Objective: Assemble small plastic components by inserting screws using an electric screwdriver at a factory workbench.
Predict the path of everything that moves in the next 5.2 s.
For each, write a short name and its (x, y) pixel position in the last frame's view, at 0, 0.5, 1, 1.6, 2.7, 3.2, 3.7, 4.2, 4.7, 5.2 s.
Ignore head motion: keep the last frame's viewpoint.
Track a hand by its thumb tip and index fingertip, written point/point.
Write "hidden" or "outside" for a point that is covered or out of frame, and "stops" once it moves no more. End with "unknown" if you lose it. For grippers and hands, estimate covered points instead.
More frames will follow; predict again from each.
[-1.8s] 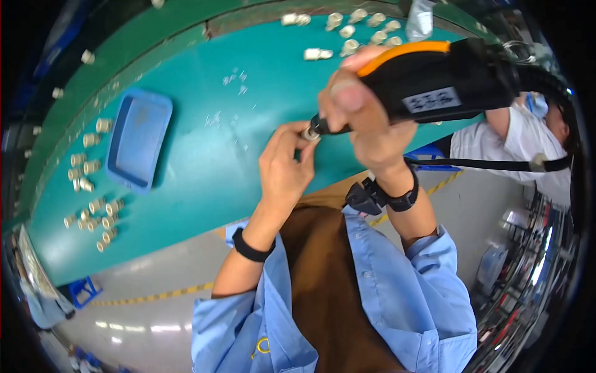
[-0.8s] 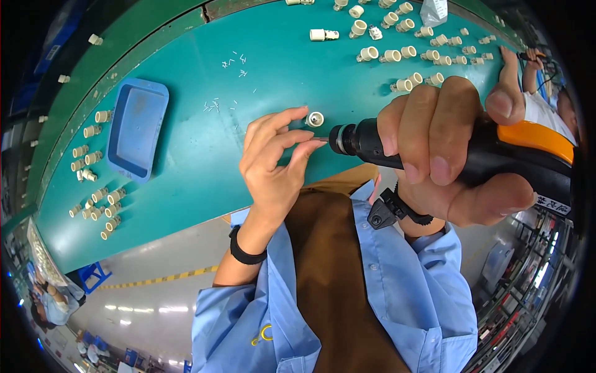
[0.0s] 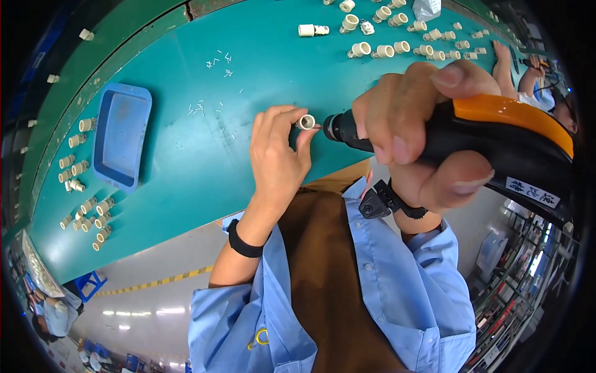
black and orange electric screwdriver: (470, 145) (453, 126) (451, 122) hidden (518, 147) (490, 127) (485, 116) (487, 116) (476, 97) (506, 118)
cream plastic socket: (306, 122) (308, 123) (308, 123) (308, 123) (266, 105) outside outside outside outside hidden
cream plastic socket: hidden hidden hidden (116, 3) (116, 3) (116, 3) outside (163, 10) (210, 39) (289, 101)
right hand: (507, 223)/(447, 48) (426, 152)/(373, 26) (410, 151)/(371, 33) unknown

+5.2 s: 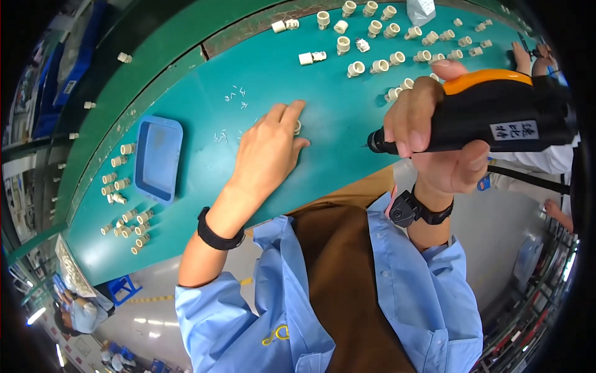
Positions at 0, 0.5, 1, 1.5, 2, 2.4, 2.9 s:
black and orange electric screwdriver: (475, 114) (447, 93) (299, 47) (260, 83) (281, 89) (355, 133) hidden
left hand: (301, 144)/(300, 108) (303, 177)/(279, 145) (254, 167)/(241, 157) (249, 165)/(237, 156) (256, 150)/(239, 134) (273, 156)/(268, 149) (286, 160)/(279, 157)
right hand: (494, 165)/(422, 48) (467, 134)/(416, 18) (280, 59)/(256, 14) (238, 106)/(225, 60) (292, 94)/(253, 17) (405, 173)/(336, 49) unknown

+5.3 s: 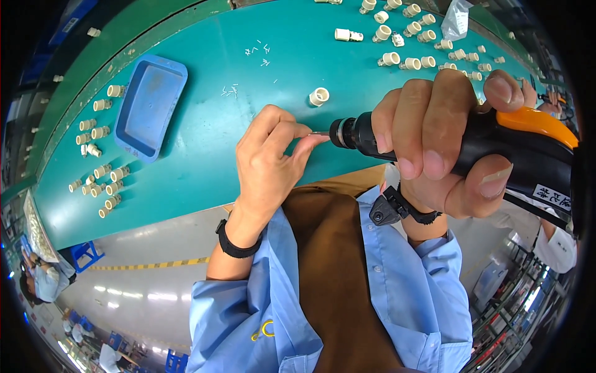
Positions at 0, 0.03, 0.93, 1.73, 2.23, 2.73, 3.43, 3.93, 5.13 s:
black and orange electric screwdriver: (484, 145) (485, 145) (512, 129) (458, 54) (434, 60) (423, 51) (494, 93) (509, 107) (507, 118)
left hand: (320, 138)/(303, 132) (320, 138)/(303, 133) (327, 124)/(313, 96) (320, 108)/(318, 95) (324, 108)/(317, 94) (326, 108)/(319, 95) (324, 106)/(314, 82) (319, 110)/(319, 104) (328, 116)/(319, 104)
right hand: (506, 212)/(499, 82) (506, 208)/(497, 78) (496, 131)/(472, 23) (447, 69)/outside (378, 66)/outside (359, 49)/(364, 1) (493, 98)/(465, 14) (535, 159)/(523, 59) (496, 177)/(488, 58)

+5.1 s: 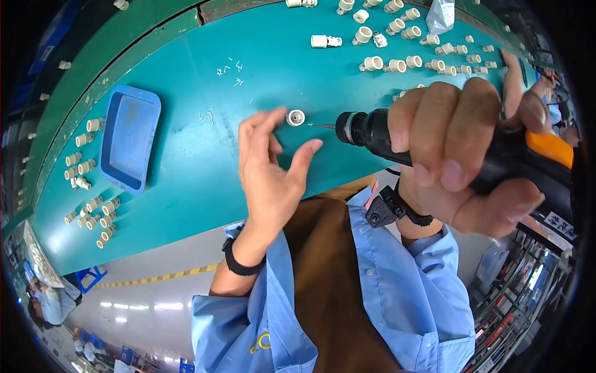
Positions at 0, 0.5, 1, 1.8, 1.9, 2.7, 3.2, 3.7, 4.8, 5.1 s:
black and orange electric screwdriver: (503, 163) (462, 129) (419, 116) (540, 183) (533, 186) (488, 146) (503, 150) (490, 115) (424, 71) (451, 96)
cream plastic socket: (295, 117) (295, 124) (295, 124) (292, 121) (292, 134) hidden hidden hidden hidden hidden
cream plastic socket: hidden hidden hidden outside outside outside outside (285, 142) stops
left hand: (307, 134)/(297, 122) (298, 128)/(291, 116) (298, 127)/(291, 115) (299, 130)/(293, 118) (299, 146)/(291, 128) outside outside (298, 142)/(290, 129) (263, 112)/(257, 95) (260, 117)/(261, 104)
right hand: (481, 223)/(488, 88) (450, 210)/(454, 67) (389, 169)/(389, 41) (537, 257)/(547, 130) (526, 241)/(528, 131) (484, 185)/(468, 120) (499, 186)/(480, 116) (513, 160)/(470, 11) (458, 77)/outside (492, 128)/(460, 10)

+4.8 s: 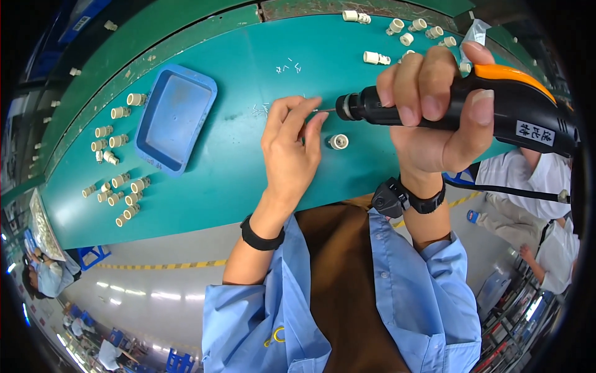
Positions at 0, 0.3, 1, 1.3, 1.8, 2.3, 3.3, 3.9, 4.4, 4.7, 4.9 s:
black and orange electric screwdriver: (475, 107) (490, 127) (468, 131) (477, 152) (485, 174) (465, 144) (507, 191) (485, 187) (479, 187) (469, 177) (470, 173)
left hand: (317, 115)/(314, 99) (312, 119)/(315, 107) (314, 125)/(320, 112) (317, 132)/(323, 117) (328, 153)/(323, 137) (344, 147)/(333, 133) (314, 147)/(311, 137) (344, 154)/(335, 147) (345, 151)/(338, 135) (340, 153)/(335, 137) (338, 153)/(335, 137)
right hand: (495, 114)/(473, 36) (513, 152)/(504, 70) (488, 176)/(455, 57) (489, 201)/(472, 90) (486, 205)/(472, 104) (426, 158)/(411, 83) (537, 243)/(543, 151) (510, 240)/(504, 119) (492, 217)/(482, 92) (466, 205)/(461, 94) (441, 200)/(446, 100)

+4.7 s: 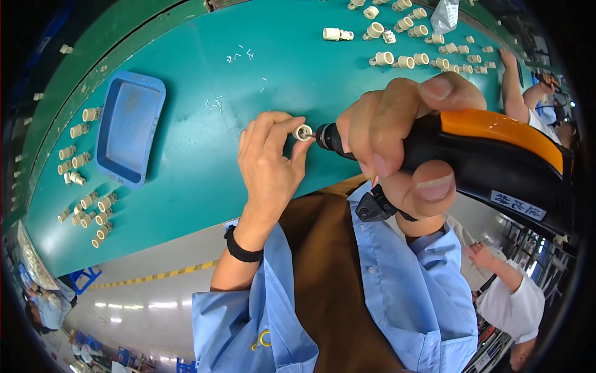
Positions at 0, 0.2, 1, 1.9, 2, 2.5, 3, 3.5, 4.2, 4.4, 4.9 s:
black and orange electric screwdriver: (461, 157) (462, 152) (451, 152) (514, 122) (511, 126) (517, 116) (447, 62) (392, 34) (488, 135) (506, 159) (508, 176)
cream plastic socket: (303, 132) (301, 131) (298, 130) outside outside outside hidden hidden hidden hidden hidden
cream plastic socket: hidden hidden hidden hidden hidden (274, 3) (304, 142) (305, 142) hidden hidden hidden
left hand: (306, 140)/(298, 123) (304, 140)/(297, 123) (304, 139)/(299, 122) outside outside outside (302, 141)/(299, 126) (308, 147)/(301, 123) (299, 137)/(295, 122) (302, 137)/(295, 131) (307, 142)/(299, 139)
right hand: (459, 194)/(440, 51) (426, 189)/(420, 60) (357, 165)/(385, 95) (513, 148)/(490, 96) (510, 152)/(489, 101) (531, 164)/(511, 77) (400, 59)/outside (340, 30)/outside (527, 161)/(518, 73) (533, 191)/(534, 95) (536, 244)/(556, 122)

